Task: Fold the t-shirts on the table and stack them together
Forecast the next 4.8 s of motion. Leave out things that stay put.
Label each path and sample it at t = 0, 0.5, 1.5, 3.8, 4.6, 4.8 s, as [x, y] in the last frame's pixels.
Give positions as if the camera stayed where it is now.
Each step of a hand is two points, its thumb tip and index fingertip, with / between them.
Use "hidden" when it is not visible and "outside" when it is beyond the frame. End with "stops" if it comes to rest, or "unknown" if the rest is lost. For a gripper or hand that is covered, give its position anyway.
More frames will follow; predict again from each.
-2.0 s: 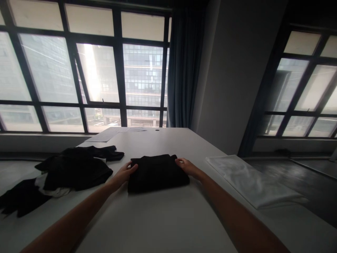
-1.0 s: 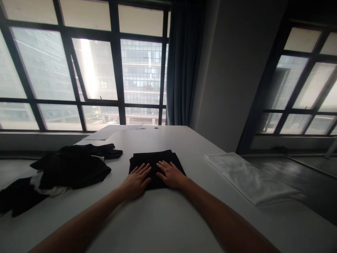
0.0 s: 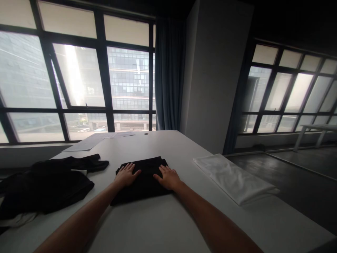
plain black t-shirt: [144, 181] [144, 181] [143, 179] [226, 170] stops
black Nike logo t-shirt: [48, 187] [48, 187] [48, 187] hidden [126, 208] [124, 187]
left hand: [141, 169]/[136, 164] [128, 166]/[124, 160] [125, 181]/[128, 174] unknown
right hand: [154, 174]/[159, 166] [154, 174]/[159, 166] [164, 167]/[166, 166] [164, 178]/[159, 167] [166, 174]/[164, 171] [171, 171]/[174, 169]

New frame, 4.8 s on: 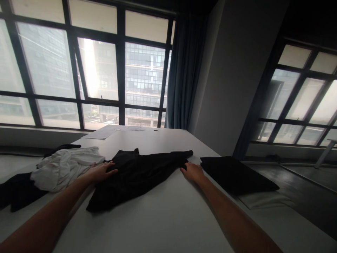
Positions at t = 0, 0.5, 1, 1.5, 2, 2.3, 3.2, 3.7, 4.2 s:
black Nike logo t-shirt: [138, 176] [142, 173] [143, 171] [143, 184] [144, 203] [148, 146] [148, 177] [152, 184] [153, 182]
left hand: [117, 171]/[116, 165] [102, 164]/[105, 164] [106, 156]/[105, 159] [114, 170]/[107, 161] [105, 165]/[109, 161] [108, 120]/[111, 115] [120, 184]/[125, 167] [134, 157]/[130, 153] [129, 161]/[125, 159]
right hand: [181, 168]/[184, 167] [205, 161]/[201, 157] [195, 164]/[189, 160] [186, 173]/[183, 163] [184, 173]/[185, 174] [183, 128]/[182, 126] [182, 178]/[181, 167] [178, 171]/[179, 164] [182, 171]/[180, 165]

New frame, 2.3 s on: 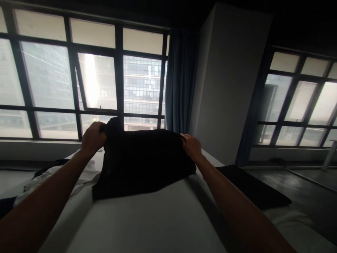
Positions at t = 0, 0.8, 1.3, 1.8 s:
black Nike logo t-shirt: [145, 162] [145, 196] [150, 204] [150, 202]
left hand: [102, 134]/[106, 129] [115, 205]/[121, 184] [131, 172]/[127, 167] [126, 176]/[122, 173]
right hand: [182, 139]/[180, 136] [184, 194]/[182, 180] [179, 186]/[179, 177] [183, 185]/[181, 178]

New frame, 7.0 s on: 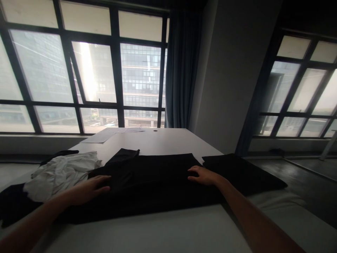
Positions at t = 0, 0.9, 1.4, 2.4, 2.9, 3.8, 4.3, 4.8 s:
black Nike logo t-shirt: [148, 185] [148, 168] [148, 172] [149, 192] [159, 187] [153, 191] [152, 192] [151, 187]
left hand: [109, 186]/[110, 176] [109, 186]/[112, 172] [104, 179]/[103, 183] [119, 162]/[115, 166] [131, 151]/[136, 148] unknown
right hand: [189, 178]/[188, 170] [183, 173]/[181, 168] [189, 172]/[192, 174] [187, 166]/[188, 164] [186, 161]/[185, 157] [204, 173]/[196, 172] [208, 178]/[200, 176] [190, 178]/[189, 167]

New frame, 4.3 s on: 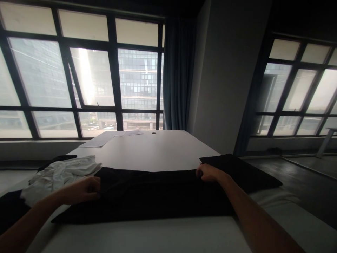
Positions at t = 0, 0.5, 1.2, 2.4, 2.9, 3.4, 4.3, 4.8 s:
black Nike logo t-shirt: [150, 195] [149, 191] [147, 171] [144, 175] stops
left hand: [103, 193]/[96, 197] [113, 183]/[115, 174] [102, 173]/[97, 173] [93, 185]/[89, 184] [84, 195]/[89, 186] [109, 182]/[111, 183] [111, 192]/[114, 180] [118, 169]/[116, 163]
right hand: [205, 180]/[198, 178] [188, 180]/[187, 169] [197, 167]/[199, 166] [202, 169]/[202, 167] [211, 178]/[206, 174] [183, 175]/[183, 171] [178, 176]/[178, 169] [169, 165]/[173, 159]

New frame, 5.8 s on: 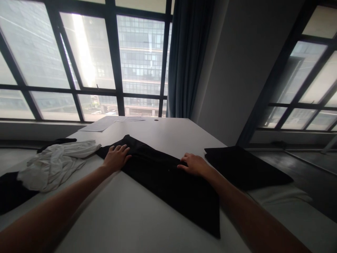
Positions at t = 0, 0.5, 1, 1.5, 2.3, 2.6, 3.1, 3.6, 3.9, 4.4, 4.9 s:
black Nike logo t-shirt: [158, 174] [159, 177] [151, 173] [147, 169] [145, 169] [148, 170] [147, 171] [148, 172] [145, 172] [149, 179] [149, 162]
left hand: [133, 155]/[133, 148] [140, 162]/[143, 155] [147, 165]/[146, 157] [133, 168]/[133, 161] [141, 178]/[149, 170] [151, 185]/[162, 178] [153, 182]/[158, 182] [116, 192]/[131, 189] [117, 194]/[118, 197] [122, 194]/[121, 193] [131, 173]/[129, 163]
right hand: [179, 166]/[181, 163] [181, 175]/[178, 171] [180, 174]/[166, 168] [174, 177]/[161, 172] [174, 175]/[160, 169] [175, 169]/[166, 162] [177, 168]/[168, 161] [180, 179]/[167, 177] [177, 183]/[171, 183] [178, 181]/[176, 182] [172, 165]/[171, 159]

